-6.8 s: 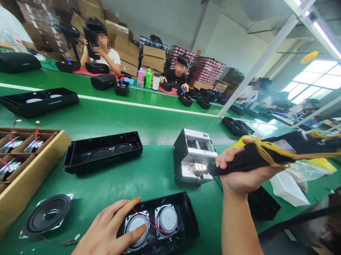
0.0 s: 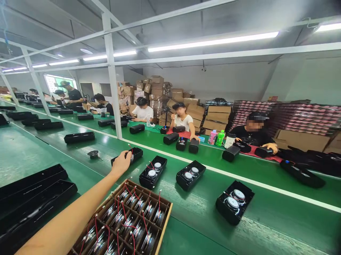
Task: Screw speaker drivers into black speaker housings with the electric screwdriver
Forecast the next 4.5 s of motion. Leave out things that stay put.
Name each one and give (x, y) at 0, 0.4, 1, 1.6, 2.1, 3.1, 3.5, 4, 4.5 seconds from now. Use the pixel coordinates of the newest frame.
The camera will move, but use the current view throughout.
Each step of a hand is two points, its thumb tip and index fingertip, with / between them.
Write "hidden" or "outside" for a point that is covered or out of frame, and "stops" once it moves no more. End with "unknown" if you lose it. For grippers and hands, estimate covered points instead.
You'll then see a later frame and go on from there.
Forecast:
round speaker driver with wire: (129, 155) outside outside outside outside outside outside outside outside
left hand: (135, 155)/(132, 154) (187, 243)/(190, 248) outside outside outside outside outside outside outside

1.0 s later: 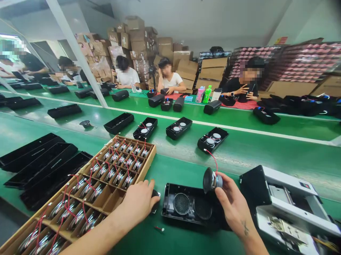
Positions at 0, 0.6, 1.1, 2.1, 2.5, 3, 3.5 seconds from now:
round speaker driver with wire: (153, 200) (135, 216) (158, 222) (184, 223) stops
round speaker driver with wire: (212, 181) (195, 176) (193, 186) (205, 227) stops
left hand: (156, 198)/(154, 187) (136, 223)/(140, 193) (149, 217)/(157, 202) (174, 228)/(190, 218) (175, 228)/(188, 221) stops
right hand: (215, 187)/(214, 175) (197, 181)/(196, 172) (195, 192)/(195, 182) (211, 239)/(203, 217) (206, 239)/(201, 217) (207, 240)/(204, 217) (208, 238)/(204, 218)

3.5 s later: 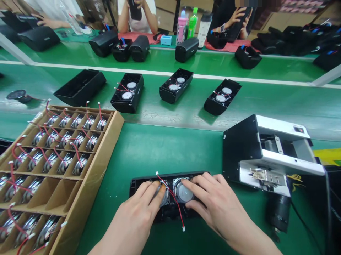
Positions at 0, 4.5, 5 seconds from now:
round speaker driver with wire: (18, 96) (35, 76) (133, 148)
left hand: (151, 201)/(167, 189) (42, 74)/(38, 65) (114, 155)/(136, 150)

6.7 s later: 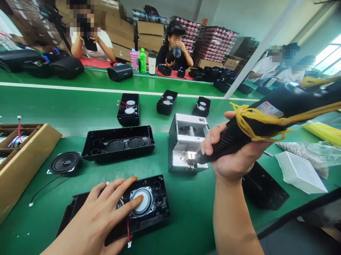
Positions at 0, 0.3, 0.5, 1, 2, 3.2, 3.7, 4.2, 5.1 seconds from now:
black electric screwdriver with yellow cord: (258, 124) (249, 128) (242, 144) (182, 131) (162, 138) (260, 136) (248, 137) (204, 143) (129, 154)
black speaker housing: (118, 210) (118, 212) (119, 212) (122, 212) (122, 210) (122, 215) (129, 213) (136, 212) (133, 214)
round speaker driver with wire: (113, 207) (113, 207) (113, 210) (115, 208) (117, 206) (116, 209) (119, 209) (117, 213) (115, 214)
left hand: (120, 223)/(143, 199) (120, 224)/(143, 198) (118, 228)/(143, 198) (124, 229)/(144, 199) (128, 232)/(143, 200) (134, 237)/(147, 204) (132, 238)/(144, 208) (118, 240)/(143, 209) (123, 237)/(142, 206)
right hand: (277, 133)/(222, 123) (280, 139)/(222, 112) (310, 145)/(236, 111) (186, 146)/(157, 146) (167, 154)/(149, 159) outside/(249, 112) (301, 149)/(229, 118) unknown

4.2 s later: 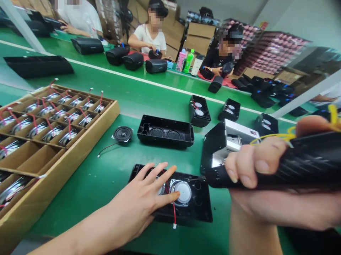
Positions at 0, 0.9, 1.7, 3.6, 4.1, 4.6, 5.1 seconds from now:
black electric screwdriver with yellow cord: (301, 155) (212, 142) (212, 145) (283, 148) (220, 132) (209, 132) (205, 133)
left hand: (155, 211)/(180, 195) (159, 211)/(180, 192) (159, 213)/(180, 193) (148, 194)/(159, 180) (151, 194)/(159, 178) stops

